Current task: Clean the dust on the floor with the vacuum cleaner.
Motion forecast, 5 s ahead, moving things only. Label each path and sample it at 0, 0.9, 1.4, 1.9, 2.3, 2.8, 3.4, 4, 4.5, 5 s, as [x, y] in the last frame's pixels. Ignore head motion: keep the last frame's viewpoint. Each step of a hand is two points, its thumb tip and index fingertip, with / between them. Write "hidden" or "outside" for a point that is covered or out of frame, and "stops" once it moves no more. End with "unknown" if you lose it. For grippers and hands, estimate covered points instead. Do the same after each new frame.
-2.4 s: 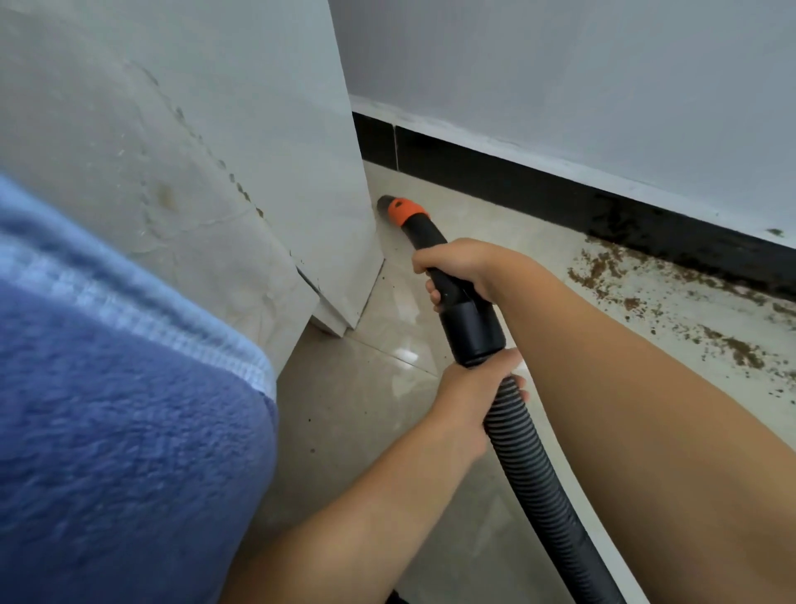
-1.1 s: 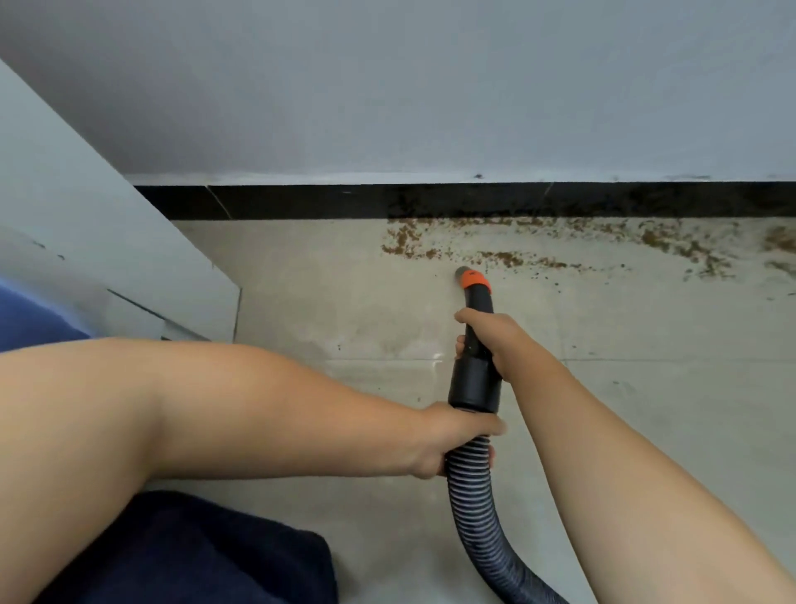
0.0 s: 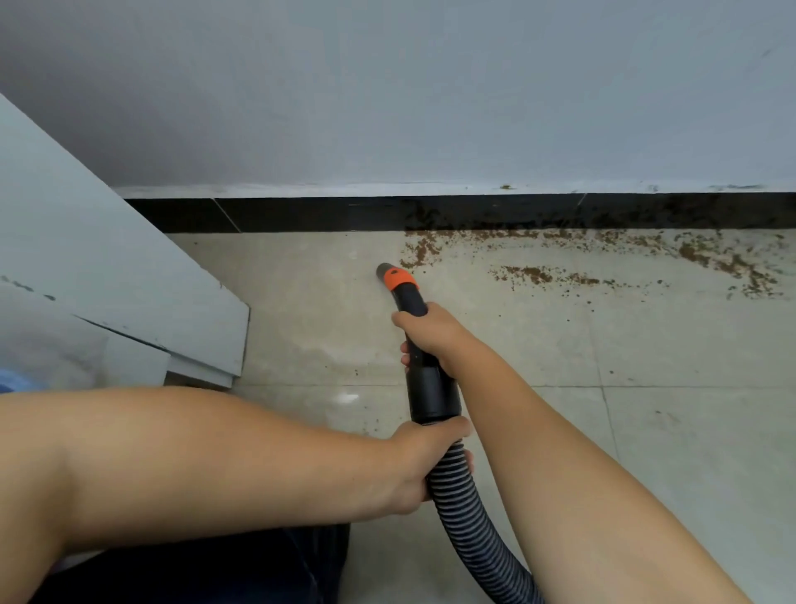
black vacuum hose with orange-collared nozzle: [433, 392] [458, 394] [509, 388] [480, 390] [489, 358] [475, 347] [471, 341] [458, 352] [522, 418] [548, 420]
right hand: [394, 318]/[403, 318] [401, 326]/[409, 328] [455, 318]/[464, 322] [446, 315]/[455, 318] [455, 290]/[463, 292] [456, 279]/[466, 281] [441, 275]/[449, 279] [426, 284]/[433, 287] [490, 336]/[499, 343] [501, 340]/[511, 348]

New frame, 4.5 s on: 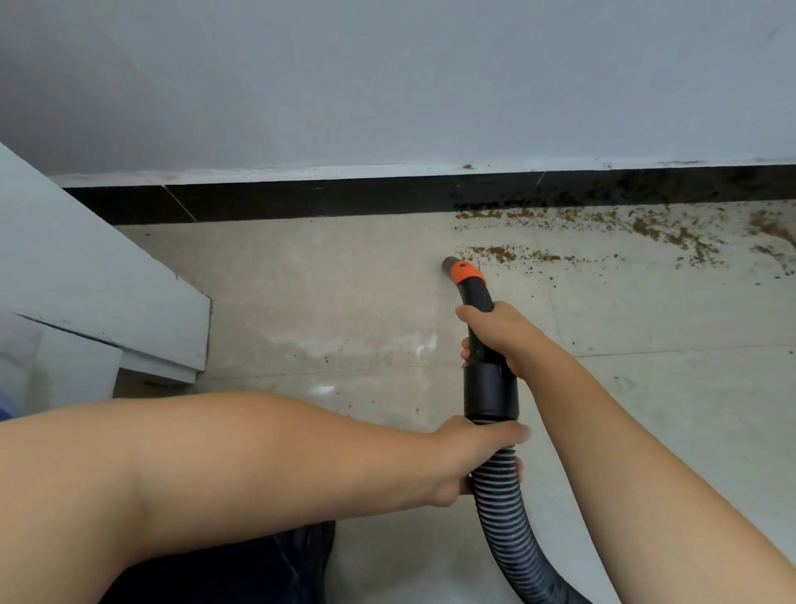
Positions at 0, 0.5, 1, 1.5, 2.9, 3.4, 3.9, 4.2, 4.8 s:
black vacuum hose with orange-collared nozzle: [490, 391] [514, 391] [534, 405] [611, 372] [544, 373] [574, 355] [531, 335] [576, 323] [562, 317]
left hand: [529, 438]/[516, 440] [564, 446]/[552, 446] [580, 458]/[564, 459] [648, 410]/[630, 419] unknown
right hand: [457, 315]/[466, 320] [468, 318]/[478, 325] [480, 328]/[491, 335] [581, 299]/[590, 310] [493, 299]/[499, 301] [534, 285]/[540, 288] [495, 267]/[500, 268] [550, 256]/[558, 261] [536, 251]/[543, 255]

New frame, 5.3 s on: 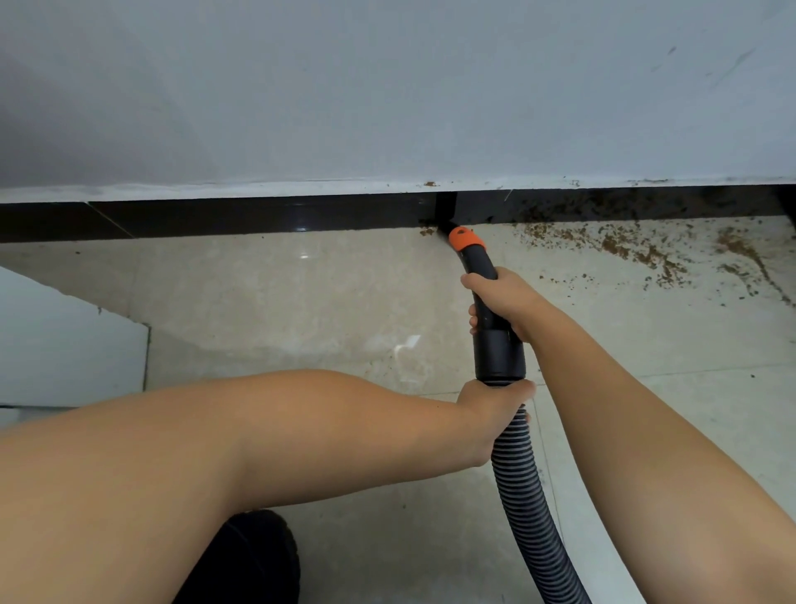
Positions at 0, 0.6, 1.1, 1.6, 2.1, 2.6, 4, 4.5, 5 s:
black vacuum hose with orange-collared nozzle: [499, 355] [512, 363] [623, 428] [610, 414] [620, 408] [662, 401] [609, 358] [627, 334] [614, 341]
left hand: [531, 383]/[524, 394] [544, 397]/[531, 410] [664, 488]/[639, 480] [648, 469]/[627, 463] [663, 460]/[641, 456] [705, 453]/[690, 450] [655, 396]/[640, 400] [667, 372]/[650, 376] [658, 377]/[640, 381]
right hand: [462, 282]/[468, 283] [482, 291]/[488, 294] [590, 345]/[598, 353] [590, 334]/[595, 343] [593, 328]/[594, 334] [649, 327]/[652, 330] [577, 282]/[579, 286] [606, 264]/[610, 269] [576, 267]/[580, 274]

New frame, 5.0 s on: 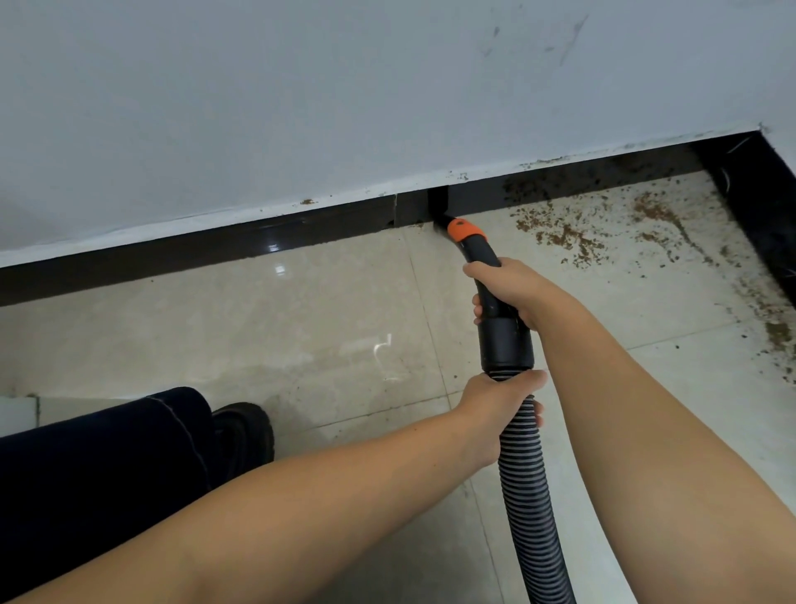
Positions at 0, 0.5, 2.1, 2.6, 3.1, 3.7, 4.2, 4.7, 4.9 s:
black vacuum hose with orange-collared nozzle: [506, 345] [486, 358] [614, 370] [625, 359] [633, 385] [649, 364] [632, 362] [648, 349] [632, 355]
left hand: [547, 380]/[534, 385] [533, 388]/[525, 393] unknown
right hand: [463, 270]/[471, 276] [436, 285]/[443, 287] [603, 290]/[608, 300] [613, 280]/[617, 293] [602, 305]/[606, 311] [622, 287]/[628, 294] [601, 282]/[604, 288] [608, 273]/[614, 278] [586, 276]/[592, 280]

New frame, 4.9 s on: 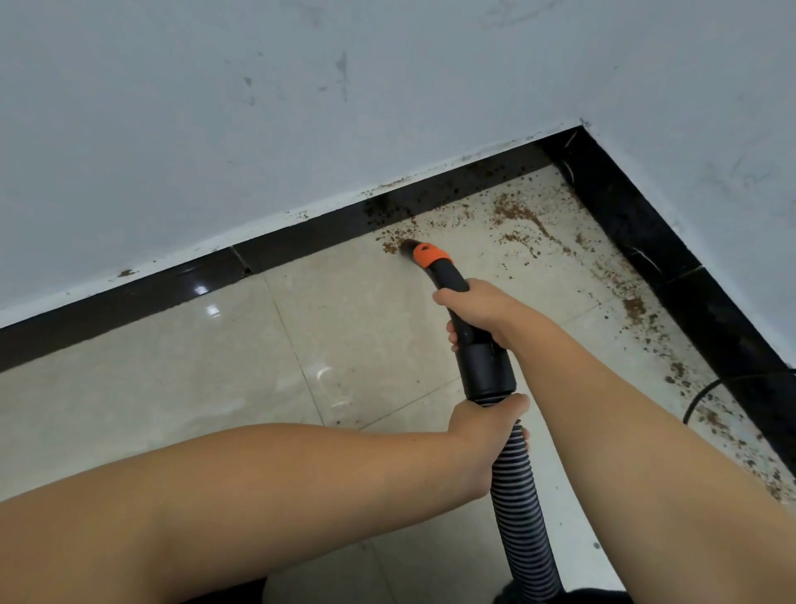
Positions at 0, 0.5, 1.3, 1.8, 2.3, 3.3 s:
black vacuum hose with orange-collared nozzle: [485, 371] [487, 351] [458, 356] [466, 336] [482, 328] [583, 413]
left hand: [530, 402]/[521, 413] [518, 379]/[512, 393] [501, 382]/[494, 389] [500, 367]/[492, 373] [516, 360]/[506, 366] [622, 461]/[605, 460]
right hand: [436, 298]/[443, 300] [454, 278]/[462, 281] [405, 286]/[412, 288] [440, 264]/[448, 265] [453, 258]/[460, 260] [545, 330]/[553, 339]

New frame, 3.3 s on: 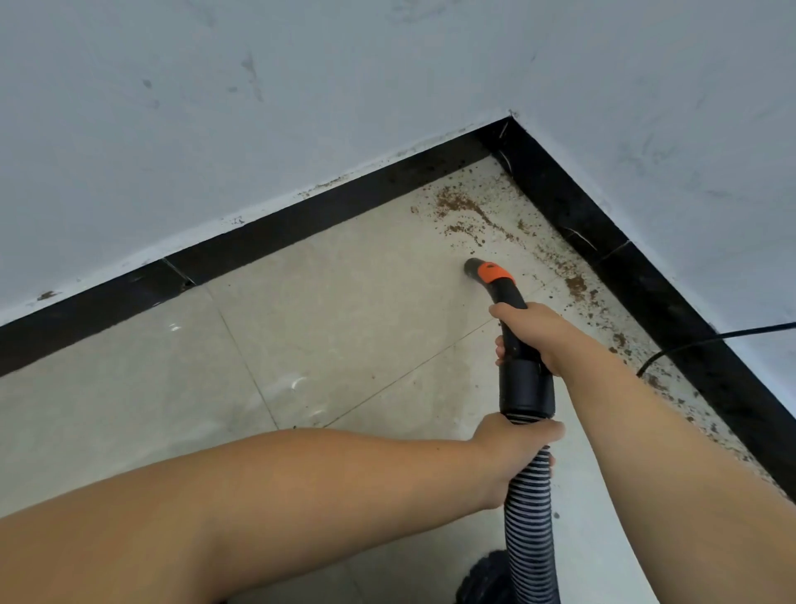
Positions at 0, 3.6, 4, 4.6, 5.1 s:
black vacuum hose with orange-collared nozzle: [526, 389] [523, 346] [520, 301] [529, 275] [523, 254]
right hand: [486, 313]/[495, 321] [500, 269]/[506, 275] [500, 234]/[507, 243] [513, 214]/[518, 219] [503, 196]/[509, 199]

